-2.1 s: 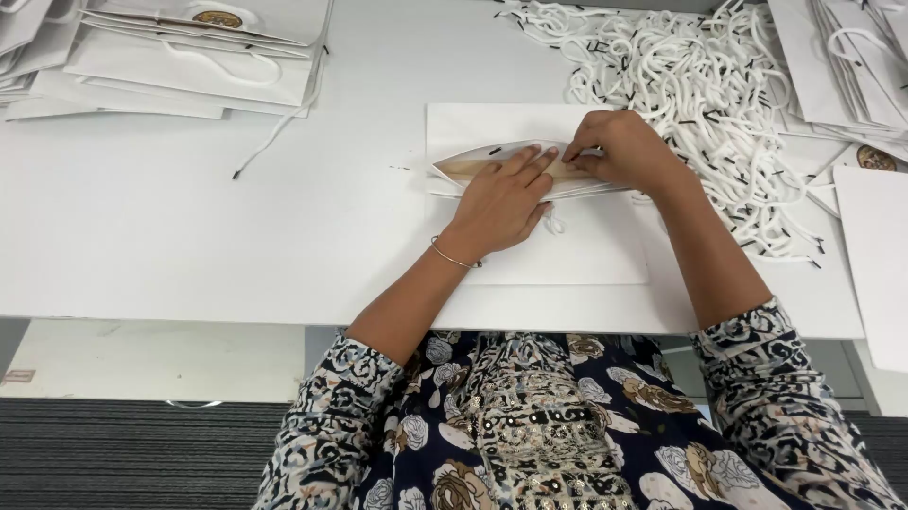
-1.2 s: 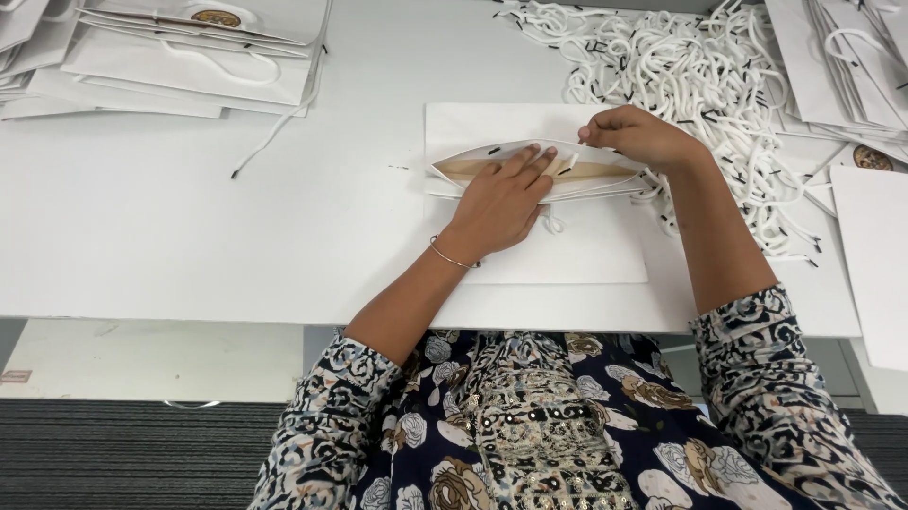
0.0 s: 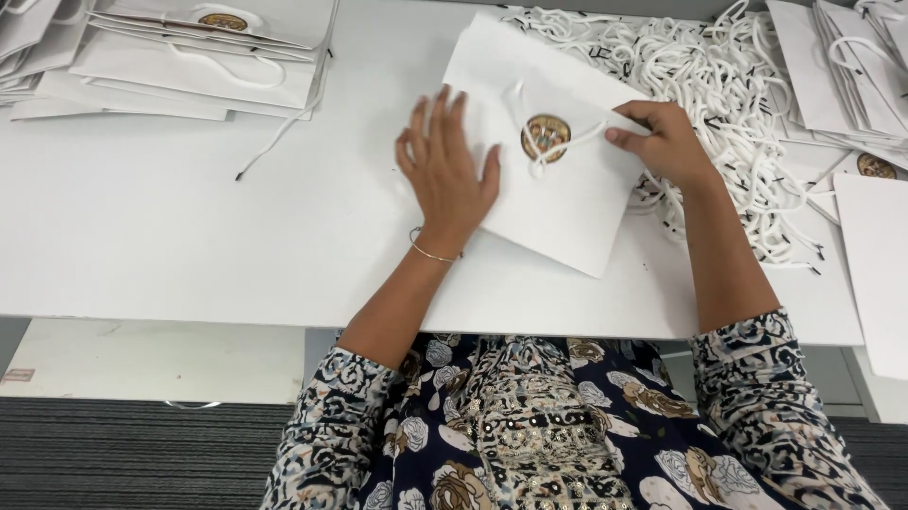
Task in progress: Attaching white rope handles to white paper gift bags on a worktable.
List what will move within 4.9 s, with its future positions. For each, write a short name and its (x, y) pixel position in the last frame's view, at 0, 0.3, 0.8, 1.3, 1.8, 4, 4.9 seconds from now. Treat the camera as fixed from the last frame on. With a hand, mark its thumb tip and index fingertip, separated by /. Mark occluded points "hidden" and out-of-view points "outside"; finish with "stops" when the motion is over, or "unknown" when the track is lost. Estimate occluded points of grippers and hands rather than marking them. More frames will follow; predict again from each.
white paper gift bag with round logo: (539, 146) (506, 104) (489, 103) (353, 47) (211, 28) stops
white paper gift bag with round logo: (878, 269) (878, 269) (878, 269) (878, 269) (878, 269) outside outside
white rope handle with black tips: hidden hidden hidden hidden hidden (891, 262) (862, 245)
left hand: (493, 144)/(458, 94) (489, 137)/(452, 115) (474, 139)/(465, 136) (345, 65)/(327, 52) (283, 83)/(192, 112) (561, 186)/(565, 189) (557, 190)/(559, 192)
right hand: (608, 135)/(606, 125) (592, 115)/(591, 105) (580, 128)/(588, 108) (588, 134)/(598, 114) (579, 138)/(589, 118) outside outside

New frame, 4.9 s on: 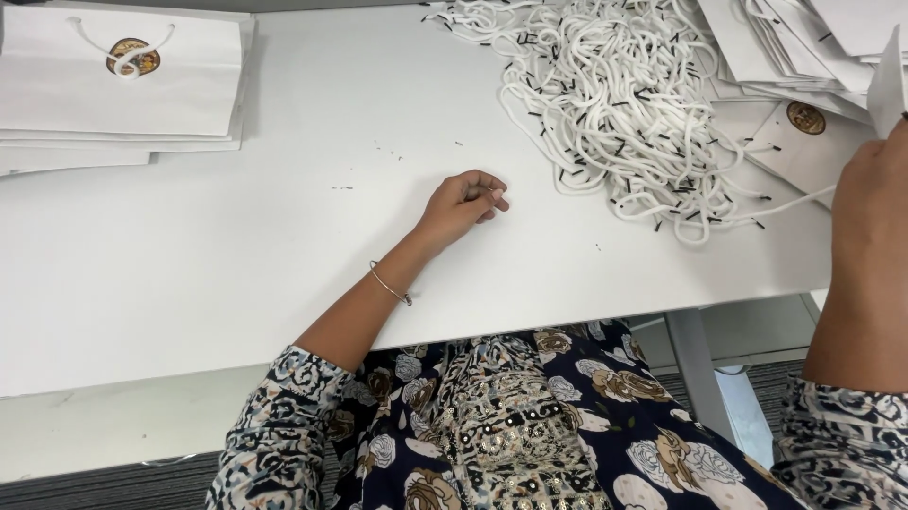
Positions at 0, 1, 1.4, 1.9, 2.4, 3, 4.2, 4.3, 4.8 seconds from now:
white paper gift bag with round logo: (888, 85) (525, 171) (465, 191) (473, 194) stops
white rope handle with black tips: (794, 203) (549, 253) (749, 76) (521, 190) (475, 222) (462, 228) (467, 226) stops
left hand: (499, 191)/(502, 192) (444, 151)/(430, 135) (409, 179)/(337, 129) (449, 215)/(403, 136) (434, 185)/(412, 155) (424, 170)/(411, 156) stops
right hand: (890, 143)/(888, 148) (531, 256)/(566, 256) outside/(795, 36) (527, 152)/(520, 148) (440, 160)/(442, 155) (430, 167)/(433, 161) (425, 172)/(427, 156) (428, 163)/(429, 151) (437, 180)/(445, 172)

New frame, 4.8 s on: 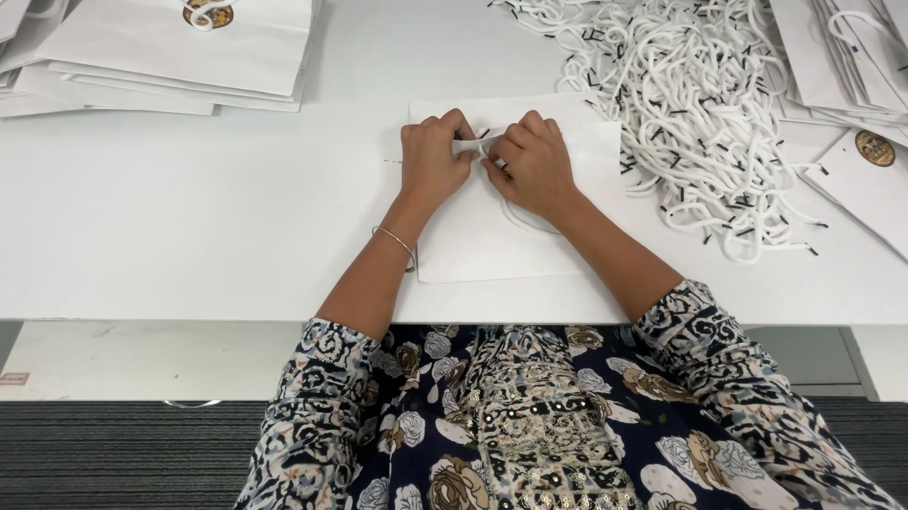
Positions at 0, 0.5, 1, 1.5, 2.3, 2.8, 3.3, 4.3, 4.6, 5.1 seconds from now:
white rope handle with black tips: (511, 217) (523, 213) (550, 144) (508, 212) (470, 243) (487, 234) (473, 232) (498, 207) stops
left hand: (473, 152)/(465, 146) (484, 157)/(501, 128) (508, 163)/(494, 146) (487, 254)/(520, 135) (519, 146)/(523, 120) (542, 170)/(526, 133) (542, 171)/(531, 132) (535, 170)/(530, 140) stops
right hand: (487, 167)/(497, 160) (509, 158)/(507, 165) (604, 88)/(599, 109) (556, 138)/(572, 138) (517, 303)/(495, 297) (536, 227)/(533, 222) (548, 202)/(545, 193) (571, 159)/(575, 150) (564, 145)/(570, 138) (557, 149)/(567, 143)

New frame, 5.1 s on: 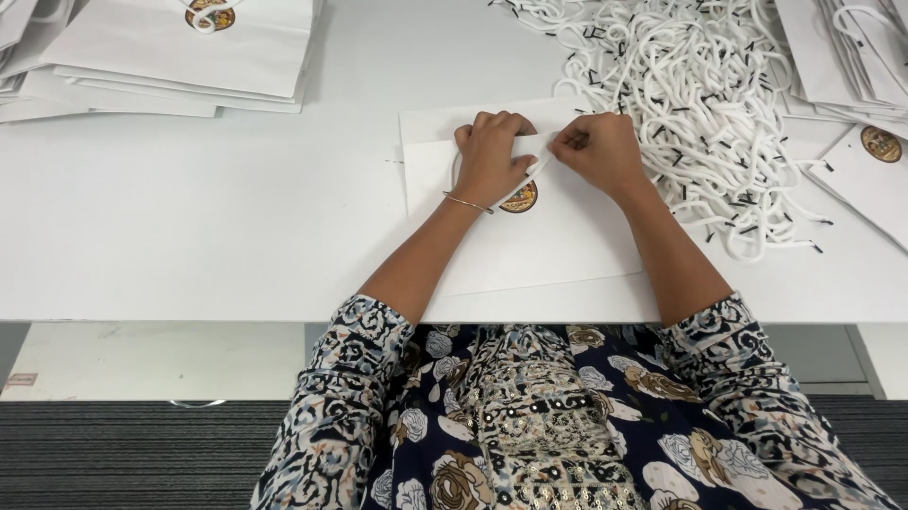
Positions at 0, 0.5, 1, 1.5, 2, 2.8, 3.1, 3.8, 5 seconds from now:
white rope handle with black tips: (495, 205) (490, 201) (473, 191) (475, 195) (496, 222) (493, 212) stops
left hand: (533, 163)/(530, 138) (531, 164)/(538, 155) (537, 163)/(550, 162) (535, 168)/(547, 164) (531, 141)/(537, 142) (526, 147)/(535, 144) (534, 150)/(538, 145) (536, 155)/(536, 150) (537, 157)/(541, 149)
right hand: (552, 147)/(562, 141) (549, 164)/(558, 134) (562, 143)/(560, 144) (564, 138)/(569, 135) (574, 204)/(581, 194) (571, 149)/(569, 140) (563, 148)/(573, 139) (553, 158)/(567, 143) (557, 172)/(556, 154)

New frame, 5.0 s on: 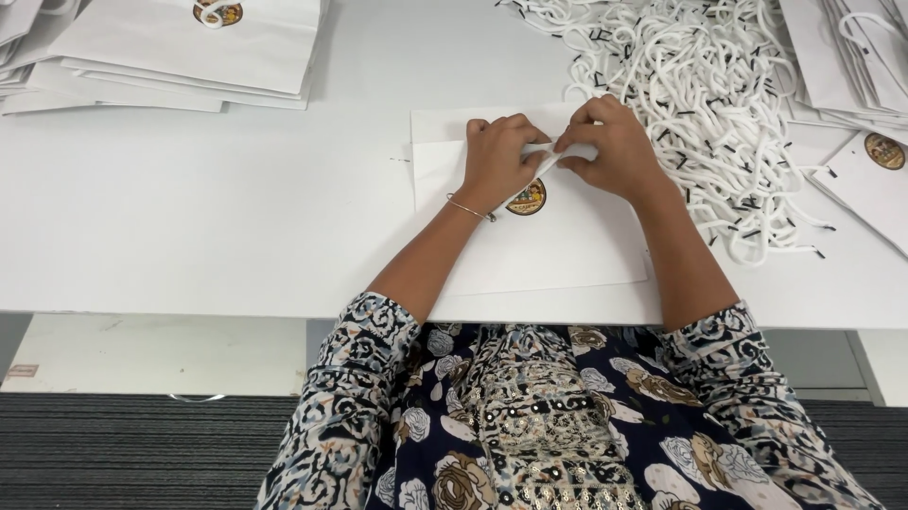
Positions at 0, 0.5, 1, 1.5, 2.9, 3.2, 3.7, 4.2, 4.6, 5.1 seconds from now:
white paper gift bag with round logo: (528, 197) (524, 193) (525, 192) (526, 167) (524, 172) stops
white rope handle with black tips: hidden hidden hidden hidden hidden (660, 129) (630, 74) (533, 97) (506, 116) (512, 110)
left hand: (541, 155)/(546, 147) (534, 149)/(540, 146) (535, 148)/(545, 150) (486, 133)/(492, 124) (462, 164)/(468, 133) (459, 167)/(469, 131) (459, 168)/(466, 147) stops
right hand: (561, 170)/(561, 152) (578, 172)/(578, 163) (555, 179)/(553, 129) (580, 142)/(584, 136) (568, 152)/(567, 144) (657, 131)/(662, 117) (651, 63)/(631, 43) (550, 97)/(554, 75) (507, 129)/(499, 116) (499, 104)/(516, 96)

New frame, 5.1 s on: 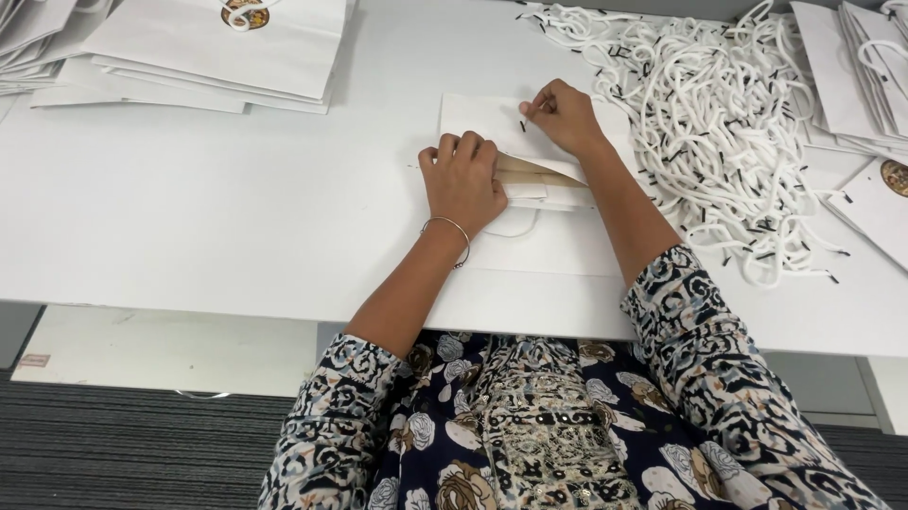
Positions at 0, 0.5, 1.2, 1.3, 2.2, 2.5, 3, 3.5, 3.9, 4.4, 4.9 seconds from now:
white rope handle with black tips: (535, 120) (538, 125) (524, 132) (522, 133) (510, 145) (508, 144) (533, 113) (567, 72) (567, 121) (552, 123) (588, 122)
left hand: (486, 180)/(490, 161) (485, 178)/(489, 164) (482, 177)/(493, 162) (482, 177)/(495, 163) (485, 173)/(492, 159) (482, 173)/(495, 160) (482, 175)/(493, 161) (519, 174)/(528, 162) (532, 186)/(549, 168) (536, 186)/(563, 175) (542, 177)/(573, 156)
right hand: (522, 114)/(539, 106) (524, 115)/(530, 117) (519, 141)/(510, 136) (517, 140)/(508, 135) (515, 156)/(509, 149) (509, 136)/(507, 145) (536, 106)/(525, 81) (570, 58)/(568, 61) (597, 98)/(596, 75) (569, 144)/(567, 138) (616, 148)/(606, 139)

